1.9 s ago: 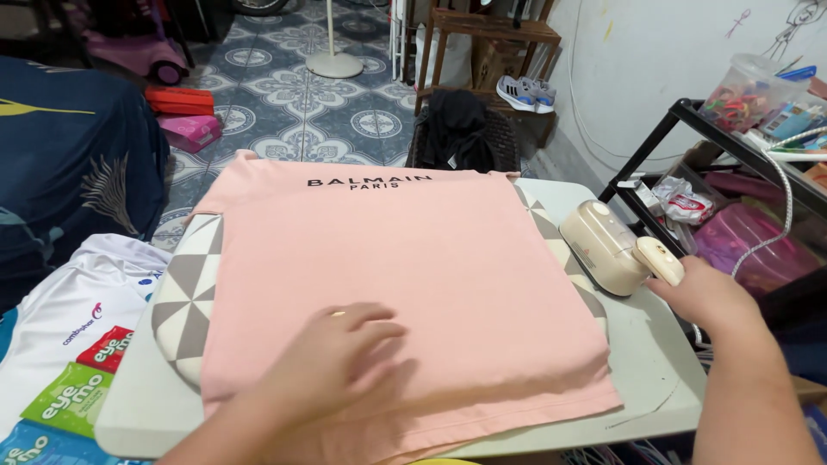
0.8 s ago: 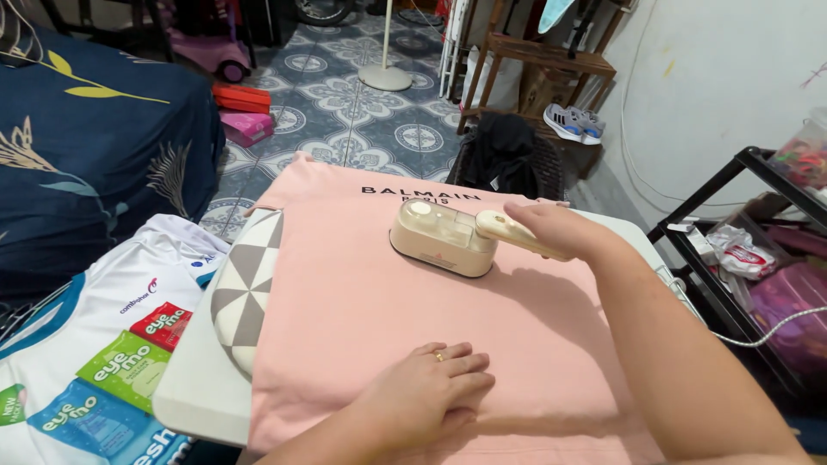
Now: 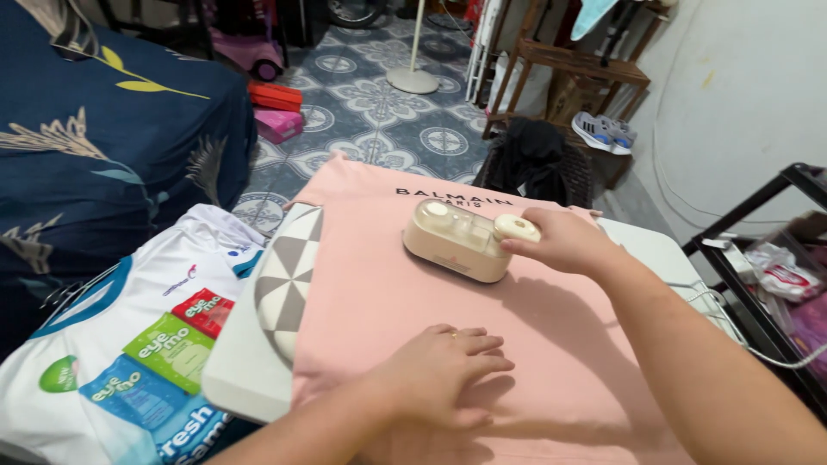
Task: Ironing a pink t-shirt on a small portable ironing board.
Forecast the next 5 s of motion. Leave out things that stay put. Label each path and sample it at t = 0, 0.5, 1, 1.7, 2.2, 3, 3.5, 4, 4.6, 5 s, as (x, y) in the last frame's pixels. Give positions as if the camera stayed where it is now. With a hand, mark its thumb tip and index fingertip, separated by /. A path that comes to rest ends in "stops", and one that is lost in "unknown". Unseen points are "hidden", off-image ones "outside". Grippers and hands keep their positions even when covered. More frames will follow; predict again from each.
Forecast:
cream handheld steam iron: (468, 240) (390, 234) (380, 194) (396, 192) (370, 232) (369, 197) (368, 243) (363, 329) (440, 211) (372, 271)
left hand: (480, 417)/(507, 363) (468, 425)/(506, 368) (467, 428)/(505, 372) (309, 346)/(285, 344) (314, 369)/(291, 355) (309, 381)/(298, 381) (261, 368)/(253, 364) (124, 299)/(138, 298) (313, 333)/(281, 336) (305, 374)/(286, 375)
right hand: (503, 246)/(519, 234) (419, 233)/(443, 217) (400, 191)/(431, 179) (414, 187)/(442, 187) (398, 223)/(416, 214) (390, 196)/(420, 182) (399, 234)/(416, 224) (407, 320)/(426, 293) (468, 208)/(489, 201) (406, 262)/(427, 251)

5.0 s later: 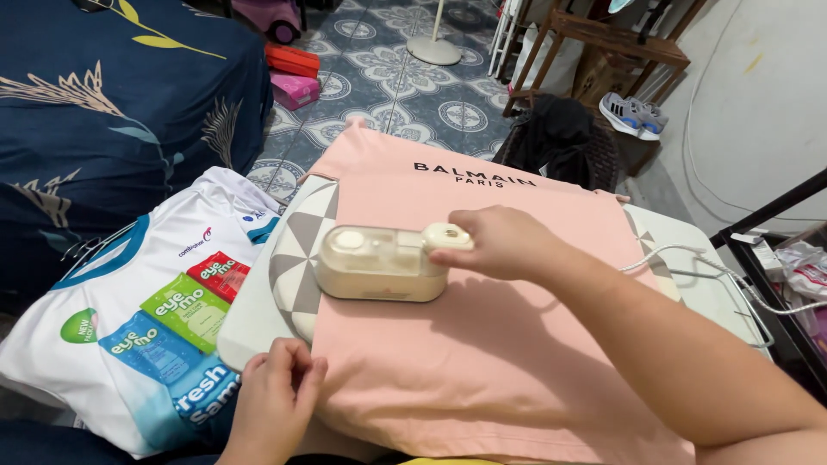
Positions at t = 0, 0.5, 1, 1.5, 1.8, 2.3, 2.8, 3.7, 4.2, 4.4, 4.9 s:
cream handheld steam iron: (395, 261) (398, 184) (460, 173) (476, 237) (491, 317) (522, 275) (531, 204) (592, 365) (578, 232) (573, 206) (591, 251)
left hand: (322, 363)/(303, 363) (320, 373)/(304, 379) (321, 379)/(317, 363) (318, 371)/(322, 345) (349, 256)/(354, 239) (412, 295)/(389, 242) (412, 308)/(391, 253) (505, 385)/(468, 288) (496, 405)/(483, 311) (495, 412)/(492, 318) unknown
right hand: (433, 254)/(454, 242) (419, 184)/(448, 163) (482, 169)/(507, 168) (516, 231)/(526, 220) (547, 317)/(548, 293) (567, 282)/(580, 268) (566, 201)/(580, 204) (655, 381)/(653, 346) (619, 234)/(632, 227) (608, 206)/(628, 206) (638, 251)/(645, 241)

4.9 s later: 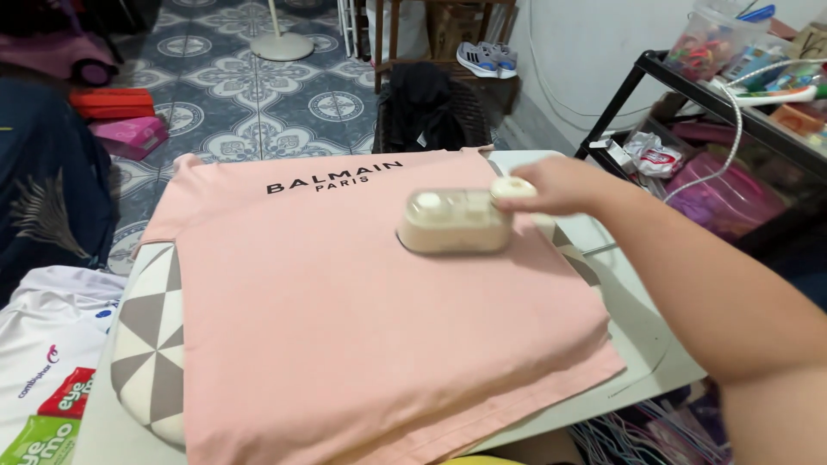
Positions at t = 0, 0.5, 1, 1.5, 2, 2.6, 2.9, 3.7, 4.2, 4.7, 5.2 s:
cream handheld steam iron: (467, 220) (515, 272) (484, 166) (485, 178) (535, 257) (500, 200) (475, 177) (466, 246) (441, 311) (397, 274) (337, 327)
right hand: (502, 207)/(510, 193) (562, 269)/(571, 248) (509, 157)/(530, 152) (512, 168)/(527, 161) (585, 248)/(586, 229) (536, 191)/(551, 180) (504, 168)/(520, 158) (504, 234)/(516, 224) (483, 307)/(494, 279) (436, 266)/(452, 233) (380, 312)/(389, 282)

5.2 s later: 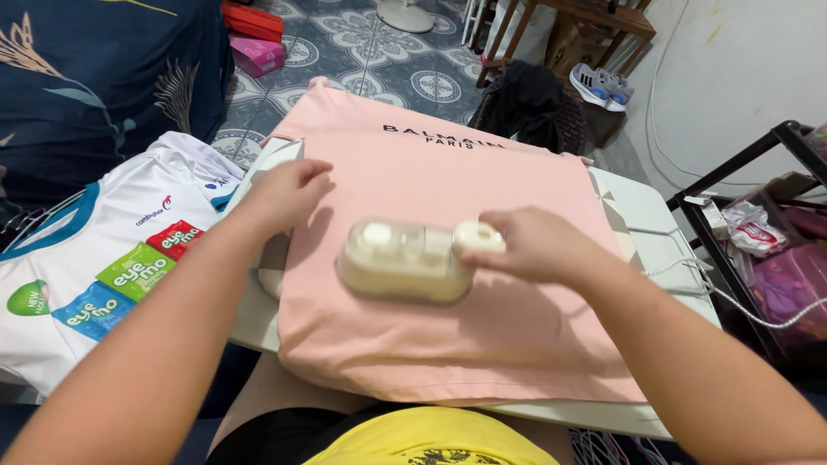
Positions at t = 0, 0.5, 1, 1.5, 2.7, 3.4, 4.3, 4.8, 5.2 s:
cream handheld steam iron: (420, 260) (413, 246) (411, 323) (513, 178) (556, 217) (588, 300) (614, 305) (712, 256) (702, 261)
left hand: (327, 167)/(331, 160) (319, 176)/(329, 162) (311, 173)/(328, 161) (322, 184)/(323, 164) (318, 186)/(317, 164) (313, 188)/(313, 166) (316, 184)/(315, 164) (316, 184)/(316, 164) (302, 181)/(297, 180)
right hand: (466, 259)/(476, 239) (450, 245)/(470, 232) (465, 329)/(475, 290) (541, 177)/(562, 177) (596, 222)/(611, 221) (629, 316)/(627, 289) (657, 333)/(652, 308) (738, 291)/(778, 284) (721, 282)/(760, 276)

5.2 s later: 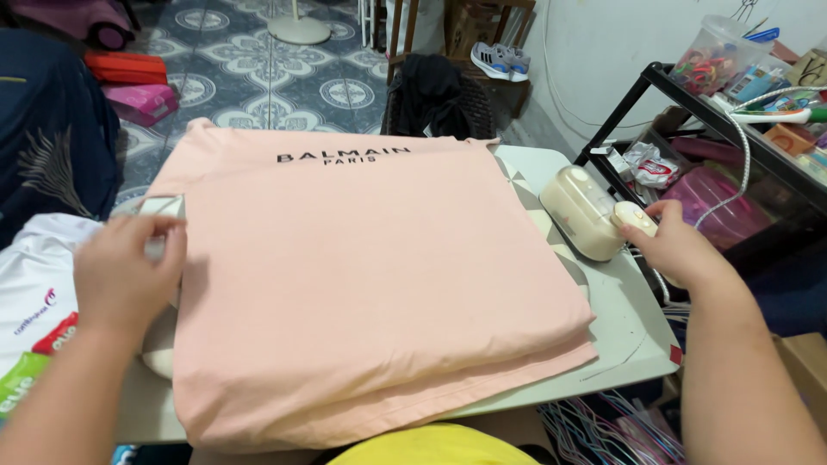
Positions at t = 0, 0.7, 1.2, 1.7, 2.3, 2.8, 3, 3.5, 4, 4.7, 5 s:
pink Balmain t-shirt: (366, 269) (366, 269) (366, 269) (369, 255) (375, 261) (356, 100) (359, 205) (368, 241) (359, 243) (367, 237) (362, 232)
left hand: (180, 234)/(176, 235) (222, 399)/(162, 395) (196, 392)/(135, 378) (217, 396)/(192, 397) (188, 342)/(210, 332) (140, 72)/(156, 84) (181, 235)/(174, 239) (192, 348)/(146, 308) (144, 268)/(121, 268) (205, 151)/(195, 153) (208, 147)/(180, 153)
right hand: (621, 228)/(653, 212) (624, 244)/(637, 220) (654, 266)/(666, 253) (565, 324)/(592, 315) (603, 269)/(579, 268) (569, 83)/(541, 82) (550, 210)/(553, 215) (551, 273)/(572, 277) (522, 244)/(536, 222) (506, 133)/(510, 140) (503, 131)/(511, 134)

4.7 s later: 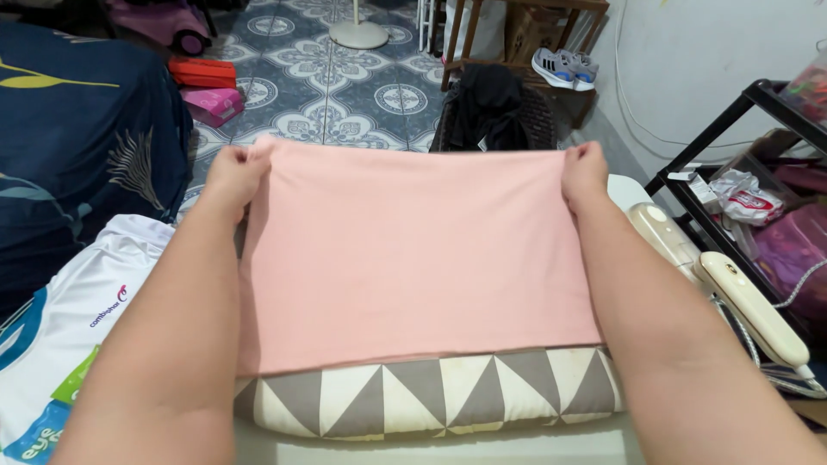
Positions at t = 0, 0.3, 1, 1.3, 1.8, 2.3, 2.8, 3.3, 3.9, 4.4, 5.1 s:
cream handheld steam iron: (682, 253) (682, 253) (682, 253) (682, 253) (682, 253) (661, 247) (633, 220) (555, 257) (555, 252) (596, 291) (555, 210)
left hand: (269, 160)/(260, 161) (272, 157)/(247, 161) (312, 232)/(287, 195) (357, 260)/(333, 219) (309, 285)/(267, 238) (333, 322)/(322, 278) (369, 363)/(360, 304) (361, 359)/(345, 324) (341, 293)/(331, 272) (340, 313)/(323, 262) (339, 403)/(331, 294)
right hand: (566, 151)/(570, 158) (563, 149)/(572, 152) (501, 227)/(524, 191) (485, 252)/(497, 212) (544, 277)/(557, 235) (681, 267)/(741, 243) (688, 248)/(728, 221) (617, 232)/(617, 240) (601, 219)/(614, 227) (645, 257)/(650, 258) (594, 172)/(605, 177)

